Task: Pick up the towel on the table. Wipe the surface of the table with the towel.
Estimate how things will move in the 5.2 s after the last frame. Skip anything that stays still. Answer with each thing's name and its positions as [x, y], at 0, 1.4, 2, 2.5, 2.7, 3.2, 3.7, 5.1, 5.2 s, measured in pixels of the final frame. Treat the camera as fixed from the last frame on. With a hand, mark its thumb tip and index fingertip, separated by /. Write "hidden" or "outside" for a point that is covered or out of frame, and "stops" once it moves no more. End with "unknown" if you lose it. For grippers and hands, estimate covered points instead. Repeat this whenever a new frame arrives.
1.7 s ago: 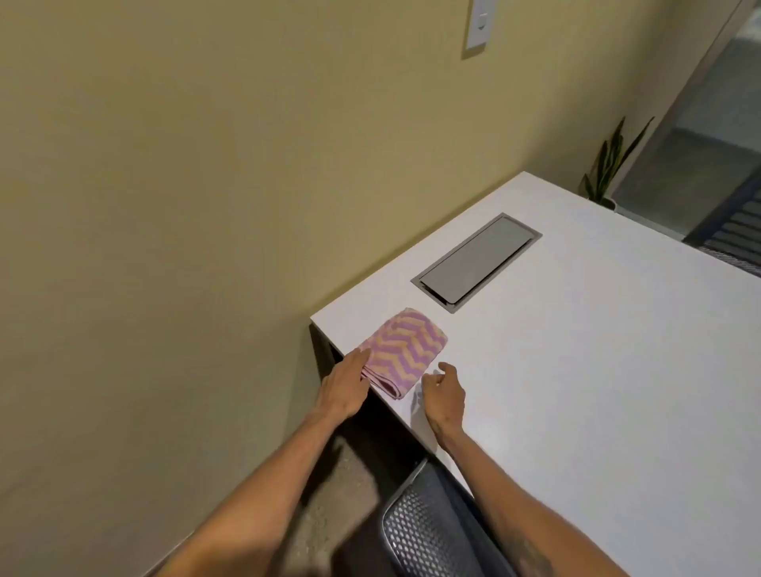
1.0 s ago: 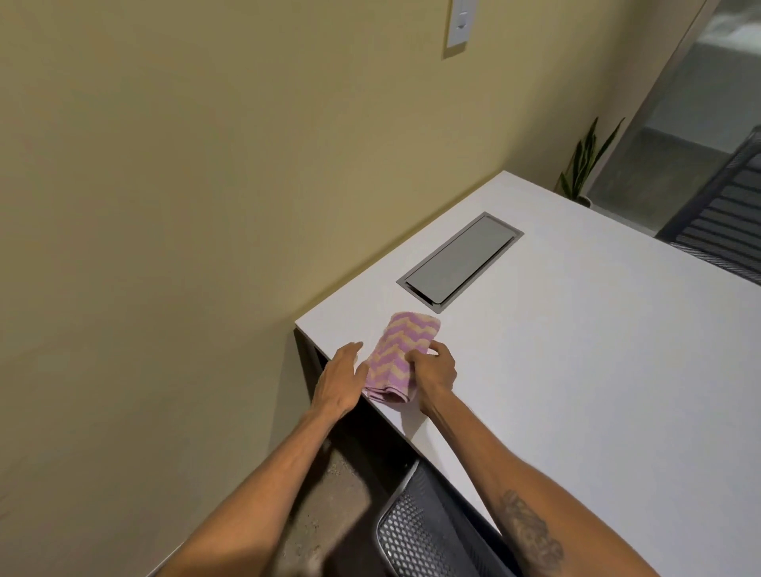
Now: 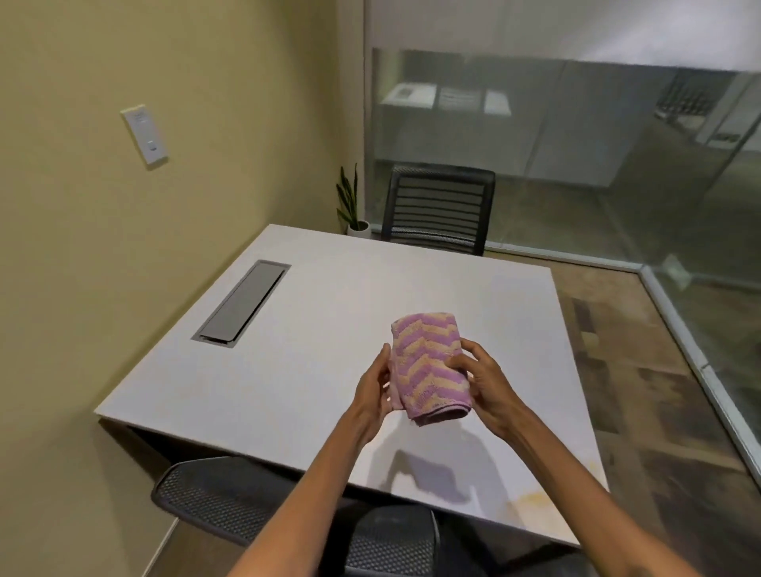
pink and yellow zigzag towel: [428, 366] [665, 454] [597, 452] [588, 438] [593, 450] [611, 512] [602, 484] [531, 506] [538, 523]
left hand: [399, 350]/[417, 363] [517, 450]/[507, 424] [486, 447]/[485, 427] [487, 445]/[483, 427] [480, 445]/[479, 426] [480, 449]/[483, 427] [480, 444]/[477, 422] [468, 439]/[464, 417] [469, 439]/[464, 418]
right hand: [452, 366]/[450, 349] [651, 450]/[647, 441] [571, 465]/[570, 432] [564, 441]/[559, 410] [568, 455]/[565, 422] [582, 511]/[591, 478] [571, 464]/[587, 442] [500, 517]/[490, 481] [519, 542]/[500, 507]

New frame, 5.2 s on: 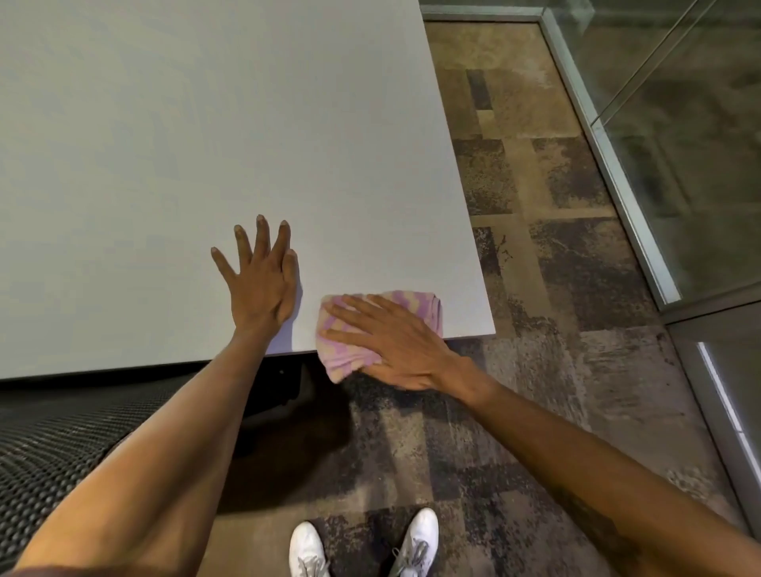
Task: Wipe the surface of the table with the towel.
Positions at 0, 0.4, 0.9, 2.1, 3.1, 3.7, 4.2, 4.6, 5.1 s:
pink and yellow zigzag towel: [378, 332] [446, 315] [344, 339] [342, 348] [527, 346] [510, 352] [478, 296] [467, 242] [453, 221]
right hand: [357, 363]/[336, 327] [415, 321]/[396, 278] [309, 374]/[287, 336] [320, 353]/[289, 344] [518, 348]/[488, 336] [491, 324]/[491, 321] [472, 264]/[468, 260] [465, 214]/[464, 209] [437, 213]/[430, 179]

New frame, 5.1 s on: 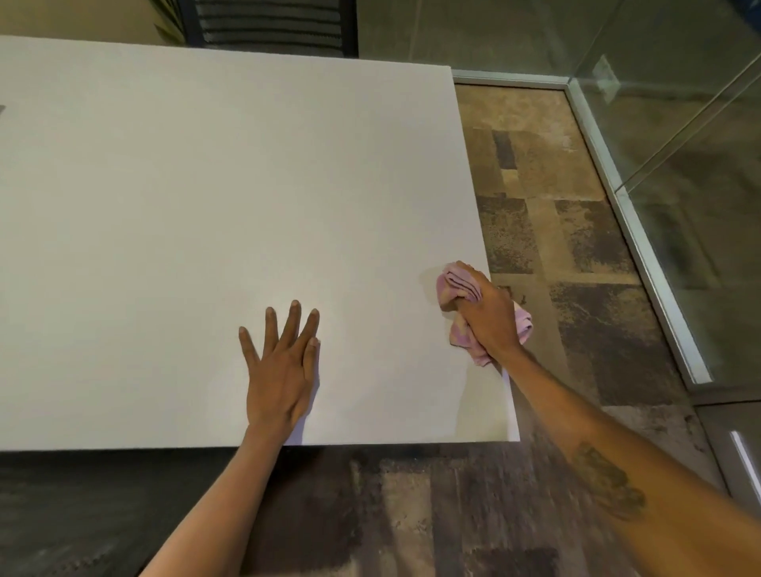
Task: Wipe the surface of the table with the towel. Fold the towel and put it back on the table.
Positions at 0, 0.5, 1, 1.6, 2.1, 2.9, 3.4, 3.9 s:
pink and yellow zigzag towel: [479, 313] [401, 411] [352, 486] [433, 421] [488, 407] [342, 478] outside outside
left hand: [309, 340]/[308, 312] [306, 341]/[311, 313] [309, 347]/[308, 334] [390, 364]/[406, 394] [487, 367]/[483, 364] unknown
right hand: [464, 303]/[458, 268] [377, 399]/[371, 371] [341, 468]/[330, 431] [428, 383]/[427, 364] [502, 387]/[480, 367] [409, 393]/[390, 319] outside outside

